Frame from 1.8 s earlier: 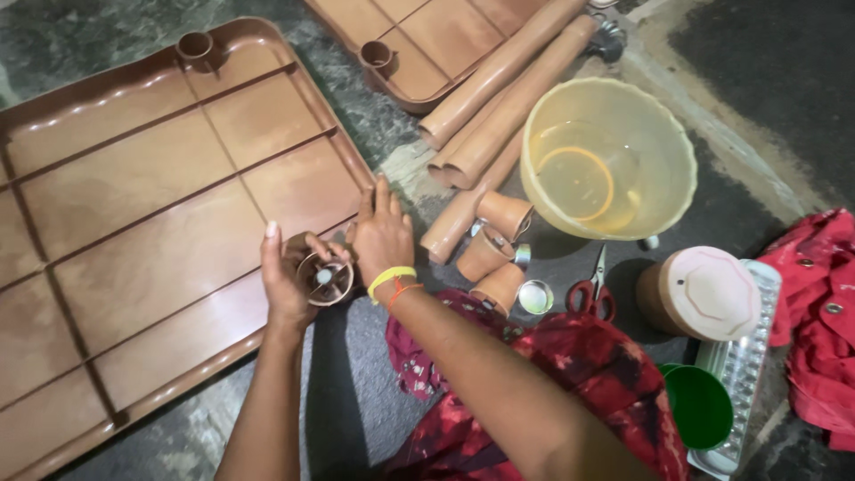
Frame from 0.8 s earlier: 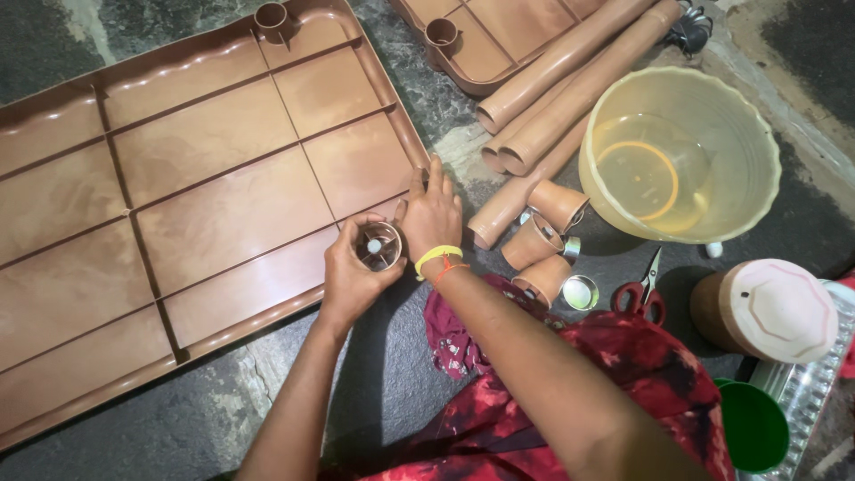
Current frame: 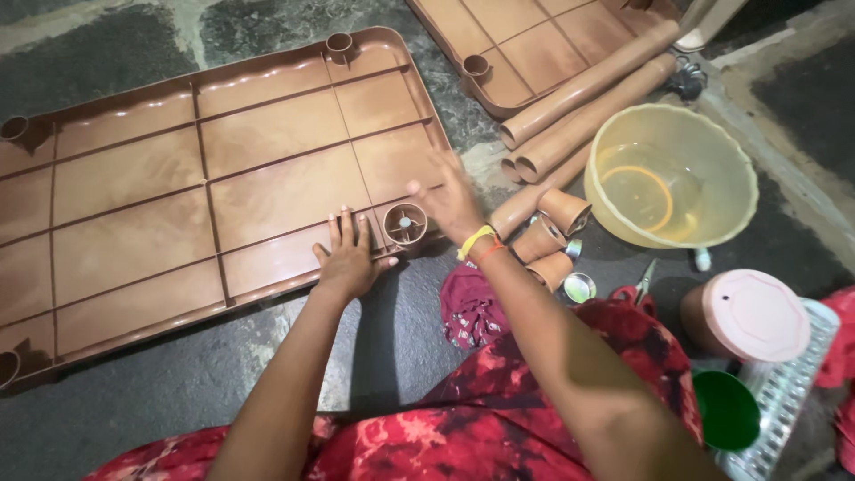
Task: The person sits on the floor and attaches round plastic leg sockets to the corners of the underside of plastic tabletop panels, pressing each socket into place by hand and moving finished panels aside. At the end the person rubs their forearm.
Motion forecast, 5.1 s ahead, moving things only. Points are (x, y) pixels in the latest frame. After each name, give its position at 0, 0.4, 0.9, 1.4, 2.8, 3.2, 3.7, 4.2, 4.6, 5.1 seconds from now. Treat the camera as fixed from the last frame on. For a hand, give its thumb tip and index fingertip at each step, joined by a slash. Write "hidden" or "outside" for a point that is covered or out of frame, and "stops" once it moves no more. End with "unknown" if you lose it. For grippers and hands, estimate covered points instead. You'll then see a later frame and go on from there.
left hand: (397, 261)/(361, 215) (398, 261)/(364, 214) (400, 260)/(367, 215) (397, 261)/(366, 215) (391, 258)/(361, 213) (392, 261)/(363, 215) (387, 258)/(363, 212) (397, 255)/(359, 209) (431, 228)/(379, 203) (419, 224)/(393, 201)
right hand: (412, 188)/(432, 153) (400, 259)/(384, 221) (390, 242)/(399, 211) (392, 254)/(382, 224) (397, 245)/(422, 194) (396, 248)/(413, 185) (387, 228)/(411, 192) (425, 244)/(432, 193) (433, 235)/(431, 203) (433, 239)/(428, 203)

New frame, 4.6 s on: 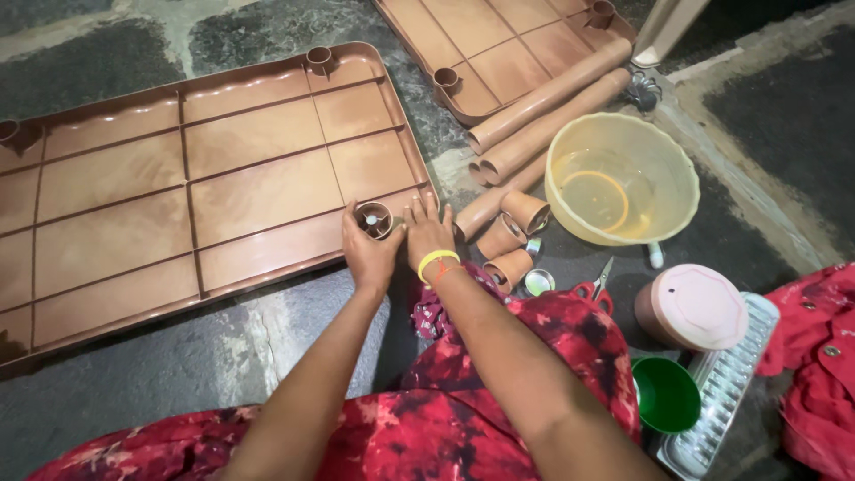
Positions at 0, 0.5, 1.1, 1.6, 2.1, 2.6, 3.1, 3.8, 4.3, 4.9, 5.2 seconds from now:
brown ribbed plastic tabletop panel: (187, 182) (187, 182) (187, 182) (187, 182) (184, 175) (188, 128) (152, 143) (230, 100) (240, 97) (245, 107) (245, 109)
round brown plastic leg socket: (373, 220) (370, 220) (368, 219) (372, 216) (363, 215) (324, 224) (231, 290) (120, 263) (120, 277) stops
round brown plastic leg socket: (501, 237) (501, 237) (501, 237) (501, 237) (501, 237) (501, 237) (501, 237) (501, 237) (501, 237) (495, 242) (406, 179)
left hand: (404, 226)/(354, 201) (392, 222)/(367, 200) (391, 212)/(361, 199) (393, 212)/(368, 197) (386, 218)/(352, 201) (351, 241)/(322, 202) (267, 306)/(246, 262) (169, 265)/(128, 234) (195, 259)/(147, 233) (328, 284)/(340, 279) (352, 261)/(344, 249)
right hand: (409, 235)/(407, 204) (409, 238)/(403, 205) (408, 233)/(401, 205) (410, 236)/(403, 206) (406, 237)/(407, 226) (358, 279)/(376, 262) (380, 244)/(366, 199) (274, 306)/(307, 276) (396, 231)/(398, 225) (493, 216)/(503, 214) (421, 195)/(418, 186)

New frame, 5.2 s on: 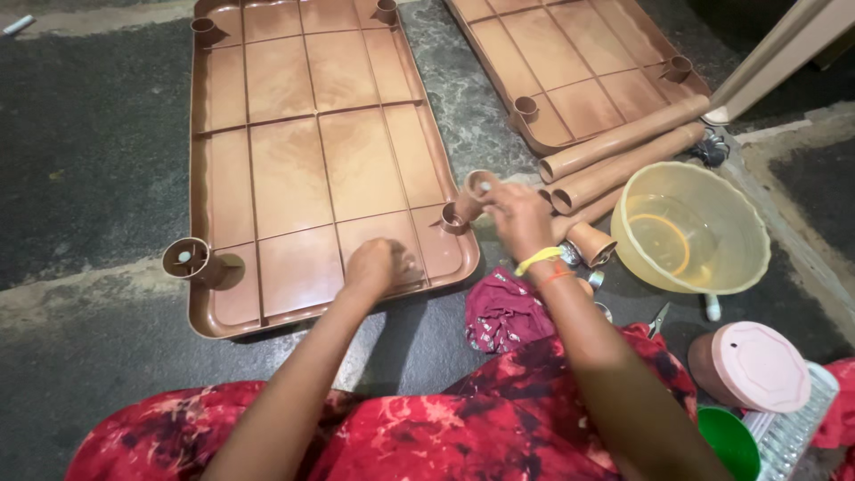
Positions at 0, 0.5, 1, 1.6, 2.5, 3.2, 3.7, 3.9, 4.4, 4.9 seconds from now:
round brown plastic leg socket: (476, 192) (457, 197) (461, 202) (460, 200) (456, 199) stops
left hand: (410, 266)/(402, 253) (429, 276)/(407, 230) (435, 282)/(411, 229) (436, 285)/(412, 228) (467, 223)/(435, 193) (481, 211)/(470, 182) (477, 199)/(459, 181) (478, 208)/(467, 181) (475, 201)/(447, 185) (471, 204)/(445, 169)
right hand: (489, 208)/(487, 199) (466, 211)/(459, 207) (457, 232)/(469, 169) (450, 221)/(472, 165) (463, 228)/(465, 229) (463, 244)/(467, 233) (456, 236)/(460, 243) (462, 245)/(465, 233) (449, 239)/(454, 240) (449, 234)/(452, 237)

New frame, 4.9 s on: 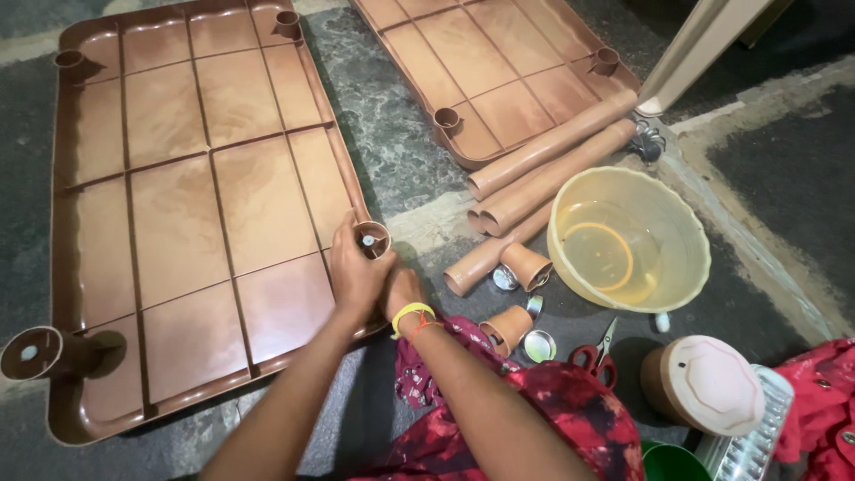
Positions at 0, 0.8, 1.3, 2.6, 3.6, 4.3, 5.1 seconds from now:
round brown plastic leg socket: (370, 240) (366, 245) (369, 243) (358, 247) (362, 257) (353, 249) (353, 267)
left hand: (389, 248)/(355, 213) (392, 247)/(350, 218) (387, 259)/(371, 227) (370, 317)/(334, 247) stops
right hand: (378, 274)/(385, 275) (373, 281)/(379, 283) (388, 290)/(389, 279) (347, 273)/(361, 221) (360, 277)/(346, 247) (363, 276)/(325, 238) (348, 272)/(338, 228)

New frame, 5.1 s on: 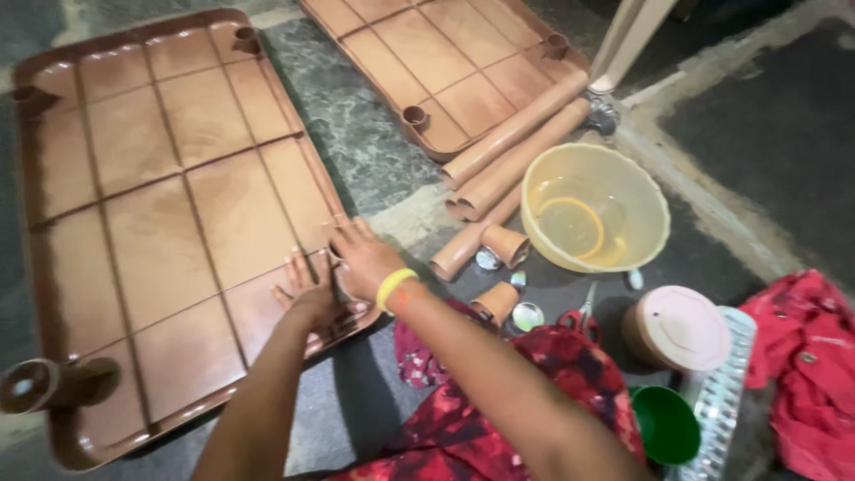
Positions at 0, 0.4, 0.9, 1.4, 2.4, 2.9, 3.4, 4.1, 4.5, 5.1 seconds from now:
round brown plastic leg socket: (347, 262) (348, 239) (350, 242) (352, 239) (356, 240) (357, 241) (353, 244) (349, 241) (354, 248) (354, 248)
purple patterned cloth: (422, 353) (422, 353) (422, 353) (422, 353) (422, 353) (422, 353) (422, 353) (422, 353) (422, 353) (445, 344)
left hand: (364, 311)/(321, 249) (364, 305)/(320, 247) (367, 310)/(325, 250) (366, 309)/(325, 249) (385, 237)/(344, 219) (380, 247)/(348, 209) (367, 258)/(364, 225) (362, 256)/(353, 218) (367, 298)/(350, 292) (369, 348)/(355, 347)
right hand: (343, 267)/(327, 225) (352, 272)/(371, 218) (345, 266)/(365, 199) (350, 263)/(368, 202) (371, 269)/(375, 274) (375, 281)/(376, 267) (371, 275)/(372, 269) (368, 276)/(368, 271) (393, 302)/(414, 294) (434, 305)/(444, 298)

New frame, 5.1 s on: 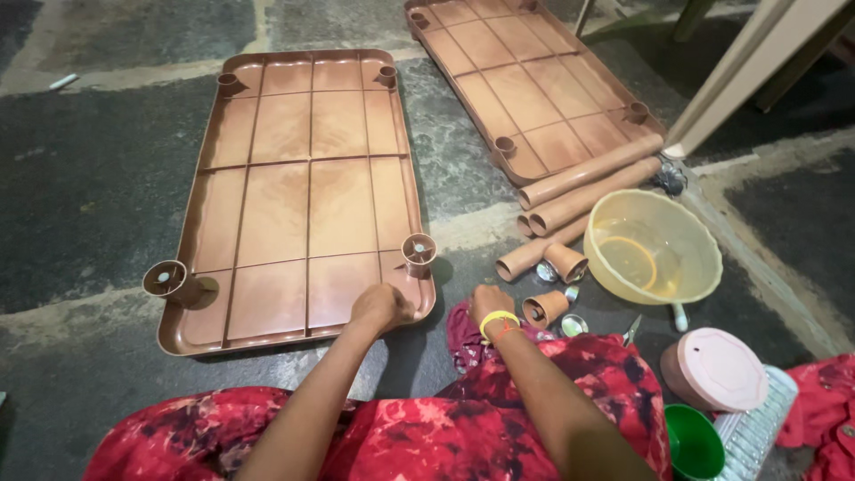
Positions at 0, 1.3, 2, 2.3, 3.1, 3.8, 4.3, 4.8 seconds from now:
brown ribbed plastic tabletop panel: (310, 159) (288, 158) stops
purple patterned cloth: (472, 334) (450, 285) (448, 302) (443, 301) (429, 299) (426, 280) (463, 239) (464, 212)
left hand: (412, 314)/(399, 312) (409, 271)/(403, 245) (409, 269)/(400, 235) (408, 267)/(398, 234) (406, 260)/(400, 236) (404, 262)/(387, 236) (409, 274)/(374, 226) (398, 312)/(380, 254)
right hand: (469, 301)/(477, 298) (426, 242)/(425, 235) (414, 259)/(410, 261) (413, 254)/(411, 244) (400, 252)/(397, 250) (407, 234)/(412, 214) (475, 183)/(478, 174) (401, 269)/(397, 246)

